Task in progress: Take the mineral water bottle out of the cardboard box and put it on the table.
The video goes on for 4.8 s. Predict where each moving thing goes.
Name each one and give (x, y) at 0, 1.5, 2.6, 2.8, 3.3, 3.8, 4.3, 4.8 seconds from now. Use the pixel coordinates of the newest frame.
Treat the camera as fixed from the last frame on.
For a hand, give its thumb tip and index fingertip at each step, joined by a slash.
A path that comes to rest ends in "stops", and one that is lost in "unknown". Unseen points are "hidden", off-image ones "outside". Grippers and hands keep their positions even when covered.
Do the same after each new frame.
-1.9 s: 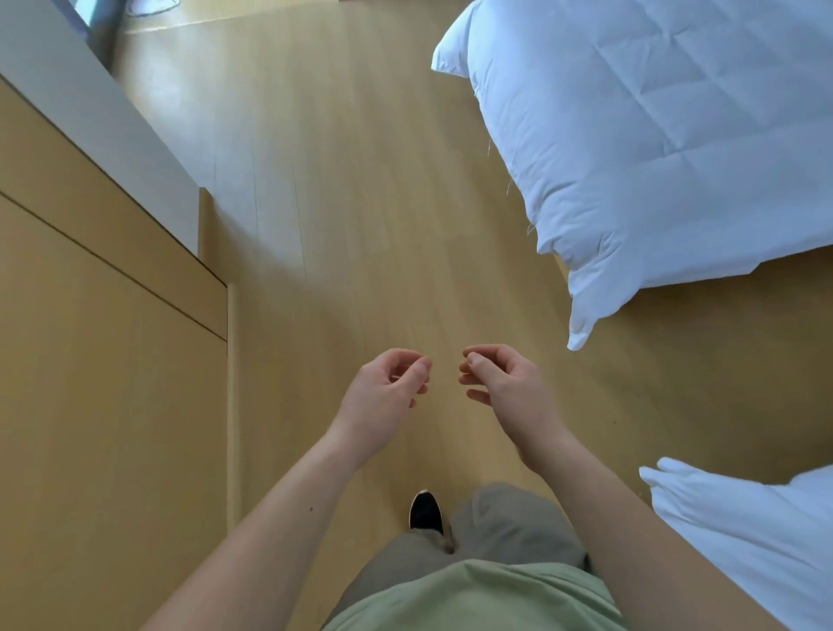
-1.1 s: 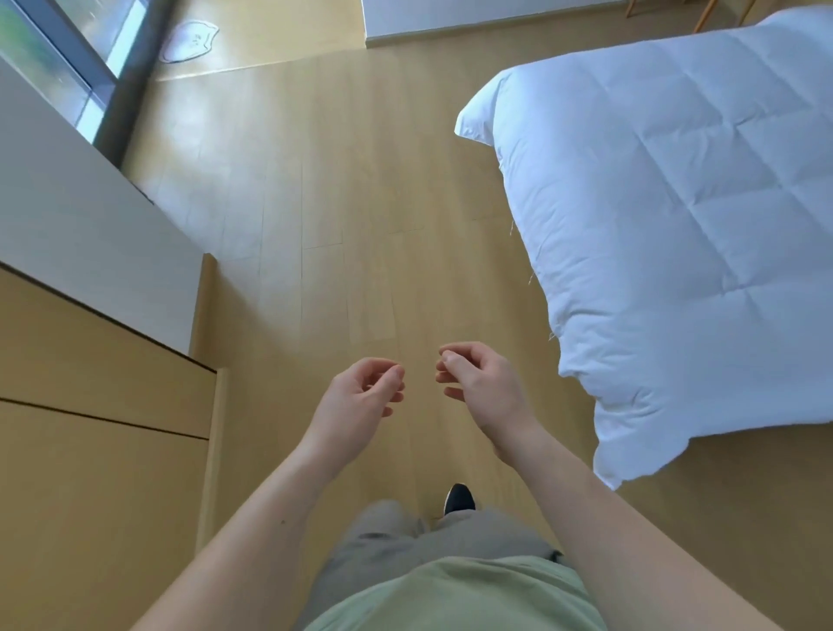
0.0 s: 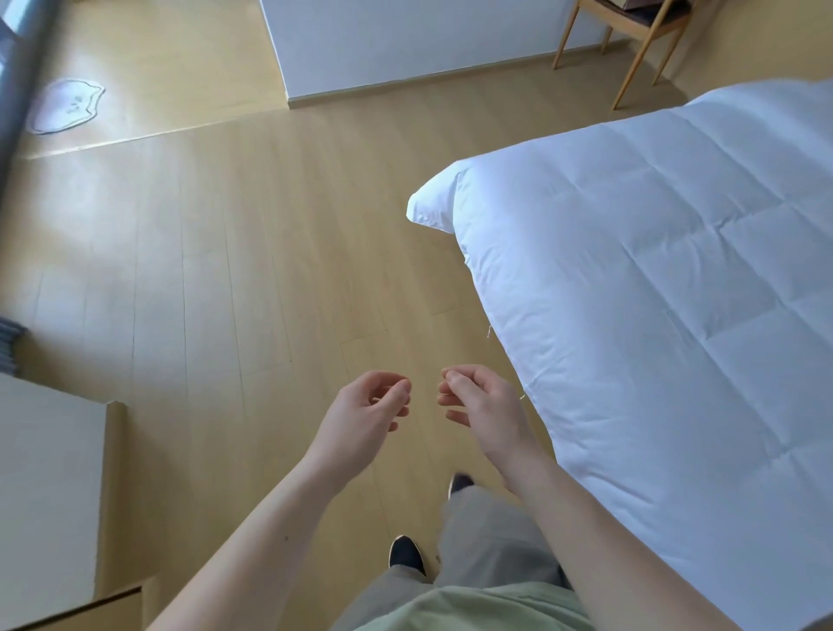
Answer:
left hand: (402, 380)/(409, 383) (361, 77)/(368, 78) outside outside outside outside outside outside
right hand: (453, 374)/(441, 374) (389, 69)/(383, 74) outside outside outside outside outside outside

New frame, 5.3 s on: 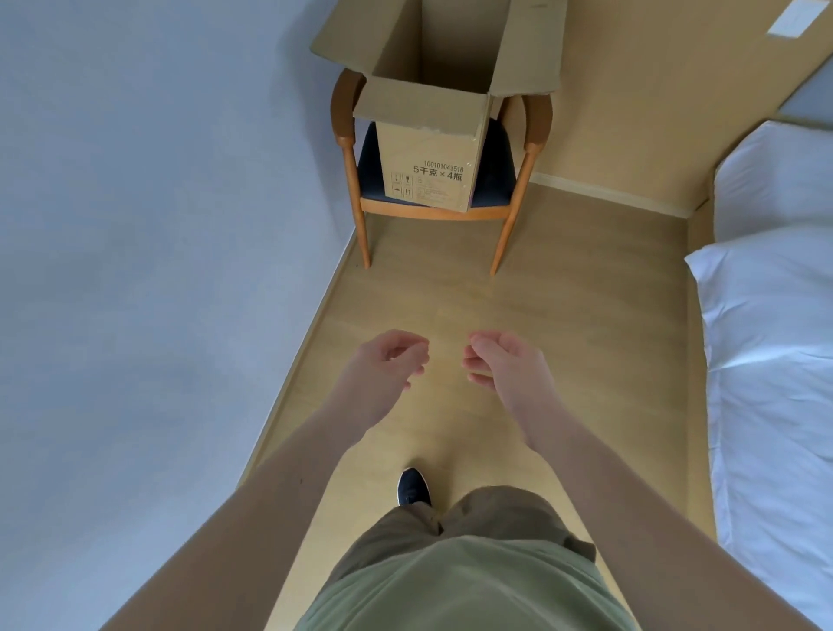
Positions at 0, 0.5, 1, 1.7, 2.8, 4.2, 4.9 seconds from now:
left hand: (422, 347)/(431, 348) (412, 229)/(419, 231) (426, 117)/(432, 119) (420, 41)/(428, 44) (444, 19)/(446, 16) (447, 108)/(433, 115) (449, 116)/(430, 119)
right hand: (479, 340)/(466, 343) (456, 237)/(445, 239) (462, 126)/(453, 129) (447, 56)/(439, 59) (467, 34)/(463, 34) (458, 82)/(458, 78) (462, 84)/(462, 82)

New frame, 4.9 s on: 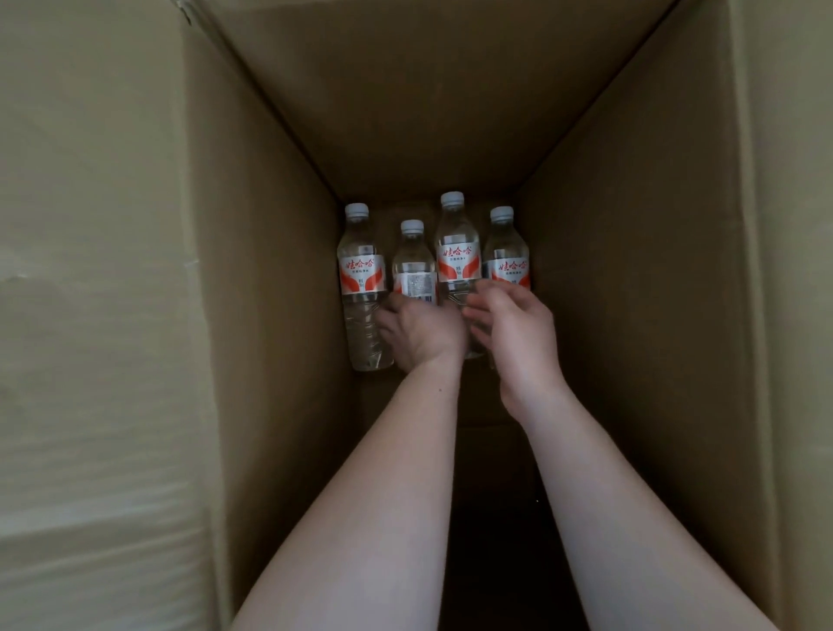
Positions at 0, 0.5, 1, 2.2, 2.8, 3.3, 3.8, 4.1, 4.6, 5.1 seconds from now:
clear water bottle with red and white label: (415, 286) (418, 282) (419, 286) (418, 367) outside outside hidden hidden hidden hidden
left hand: (443, 298)/(394, 294) (440, 288)/(393, 279) (441, 298)/(405, 286) (466, 386)/(371, 320) outside/(360, 616) unknown
right hand: (480, 282)/(480, 274) (489, 275)/(488, 268) (496, 281)/(495, 275) (558, 332)/(546, 329) (737, 608)/(692, 556) outside unknown

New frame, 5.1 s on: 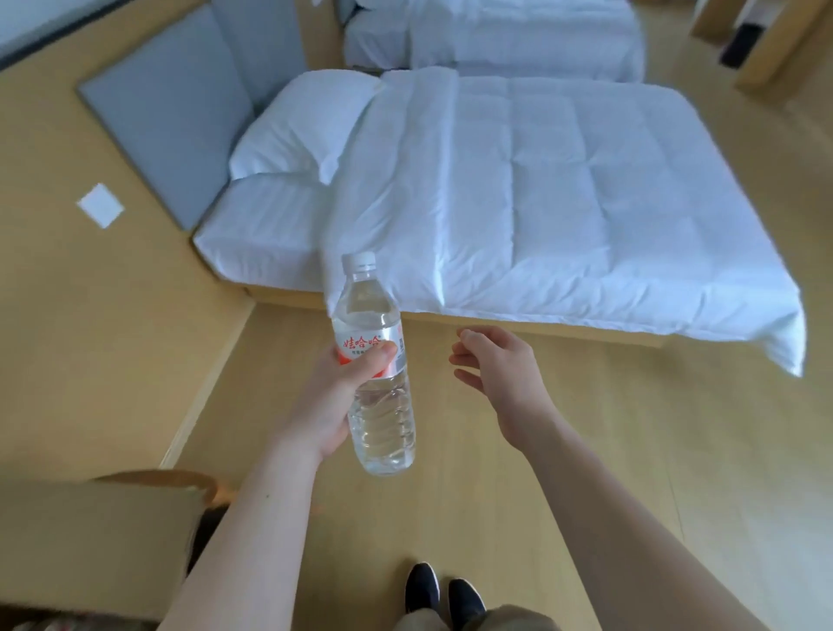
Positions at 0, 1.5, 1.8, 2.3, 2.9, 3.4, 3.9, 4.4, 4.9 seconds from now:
clear water bottle with red and white label: (374, 364) outside outside outside outside outside outside outside outside
left hand: (393, 352)/(396, 340) outside outside outside outside outside outside outside outside
right hand: (467, 337)/(456, 339) outside outside outside outside outside outside outside outside

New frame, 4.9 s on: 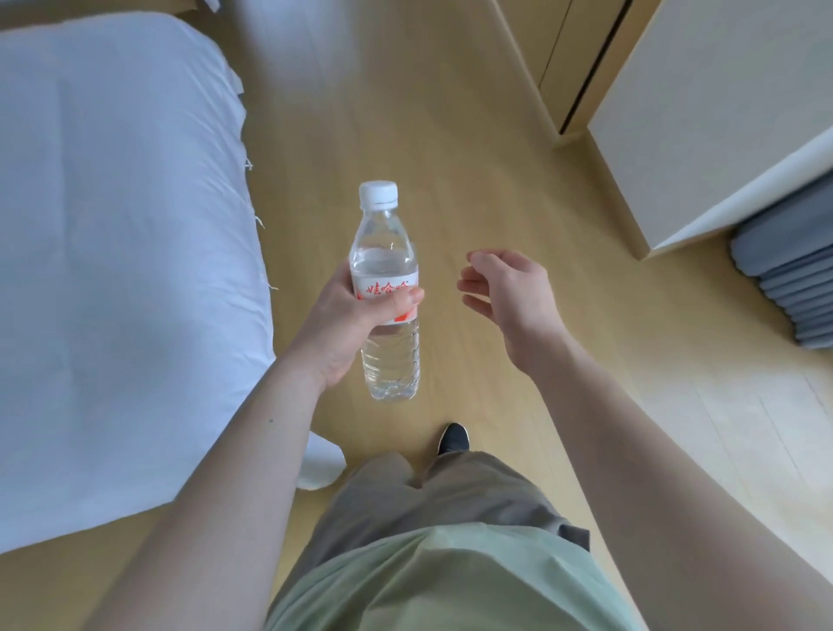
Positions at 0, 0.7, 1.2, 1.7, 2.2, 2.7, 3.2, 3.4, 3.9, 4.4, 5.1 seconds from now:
clear water bottle with red and white label: (385, 294) (380, 146) (359, 31) outside outside outside outside outside outside outside outside
left hand: (418, 298)/(406, 274) (405, 134)/(396, 135) (381, 15)/(374, 24) outside outside outside outside outside outside outside outside
right hand: (476, 262)/(466, 263) (464, 121)/(454, 123) (436, 22)/(428, 26) outside outside outside outside outside outside outside outside

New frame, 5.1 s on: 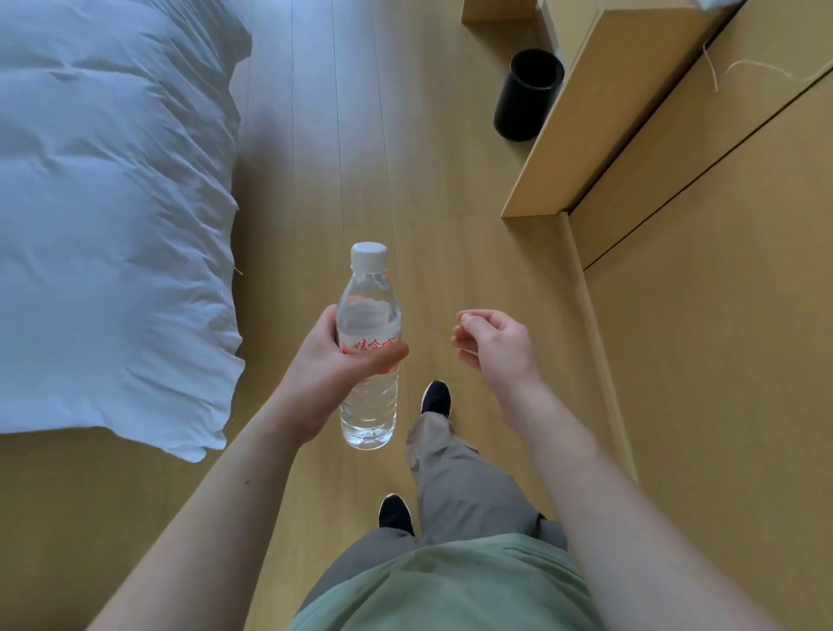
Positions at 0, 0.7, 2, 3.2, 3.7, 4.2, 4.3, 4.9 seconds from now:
clear water bottle with red and white label: (368, 347) (401, 90) outside outside outside outside outside outside
left hand: (403, 354)/(379, 315) (430, 77)/(410, 83) outside outside outside outside outside outside
right hand: (468, 322)/(458, 320) (474, 94)/(465, 92) outside outside outside outside stops

